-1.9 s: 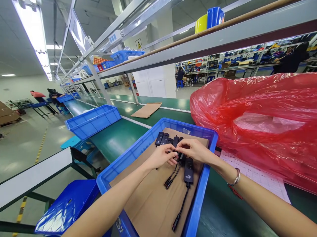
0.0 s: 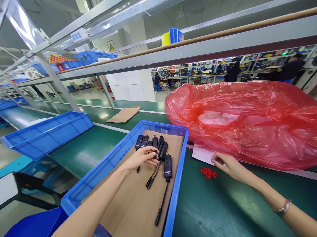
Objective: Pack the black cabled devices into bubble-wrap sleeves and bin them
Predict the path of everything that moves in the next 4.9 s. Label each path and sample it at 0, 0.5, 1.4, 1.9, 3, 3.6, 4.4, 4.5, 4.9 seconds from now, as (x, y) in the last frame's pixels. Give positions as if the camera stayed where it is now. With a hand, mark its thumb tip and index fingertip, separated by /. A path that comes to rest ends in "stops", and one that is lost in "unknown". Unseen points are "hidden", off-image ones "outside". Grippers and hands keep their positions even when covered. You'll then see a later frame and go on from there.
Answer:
black cabled device: (149, 144) (147, 145) (147, 145) (146, 145) (146, 148) (146, 148) (148, 153) stops
left hand: (158, 153)/(158, 154) (159, 155)/(158, 155) (162, 154)/(159, 154) (160, 152)/(155, 152) (163, 159)/(162, 158) (160, 157)/(158, 156) (142, 167)/(137, 164) (138, 167)/(138, 161) (134, 159)/(136, 156)
right hand: (210, 160)/(214, 164) (155, 148)/(160, 150) (156, 150)/(160, 152) (156, 151)/(160, 153) (154, 153)/(158, 156) (156, 154)/(156, 153) (182, 138)/(181, 140) (198, 142)/(196, 144) (208, 167)/(209, 167)

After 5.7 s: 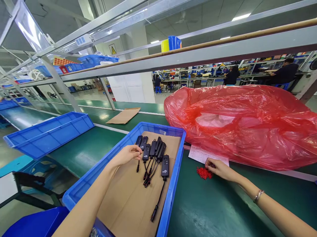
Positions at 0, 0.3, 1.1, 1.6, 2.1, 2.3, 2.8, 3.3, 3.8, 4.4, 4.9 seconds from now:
left hand: (142, 154)/(141, 154) (139, 157)/(142, 157) (134, 171)/(138, 169) (142, 154)/(140, 155) (143, 149)/(143, 151) (144, 149)/(144, 150) (148, 153)/(146, 154) (148, 151)/(147, 151) (146, 159)/(146, 154) (143, 155)/(144, 152) (145, 153)/(146, 150)
right hand: (203, 166)/(205, 168) (203, 166)/(205, 168) (205, 165)/(208, 169) (211, 168)/(214, 172) (211, 169)/(216, 175) (189, 150)/(191, 153) (142, 149)/(147, 151) (143, 153)/(147, 152) (141, 156)/(143, 156) (143, 149)/(146, 151) (144, 149)/(147, 150)

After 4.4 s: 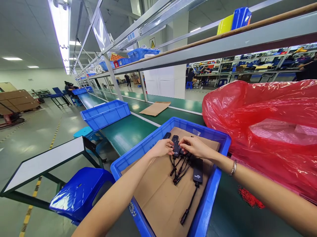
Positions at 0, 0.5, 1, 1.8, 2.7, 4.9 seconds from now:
black cabled device with white logo: (198, 171) (198, 171) (198, 171) (198, 171) hidden outside
left hand: (173, 150)/(175, 147) (177, 149)/(178, 146) (180, 149)/(180, 148) (168, 149)/(172, 147) unknown
right hand: (177, 144)/(178, 147) (177, 145)/(179, 147) (176, 145)/(179, 146) (189, 147)/(189, 144) unknown

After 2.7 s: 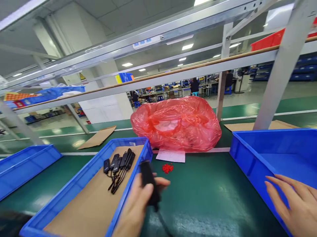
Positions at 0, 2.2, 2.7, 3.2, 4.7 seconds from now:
black cabled device with white logo: (150, 184) (172, 183) (171, 185) (172, 186) (198, 154)
left hand: (149, 181)/(153, 175) (168, 172)/(172, 175) (169, 174)/(173, 178) (171, 176)/(174, 178) (173, 118)/(173, 120)

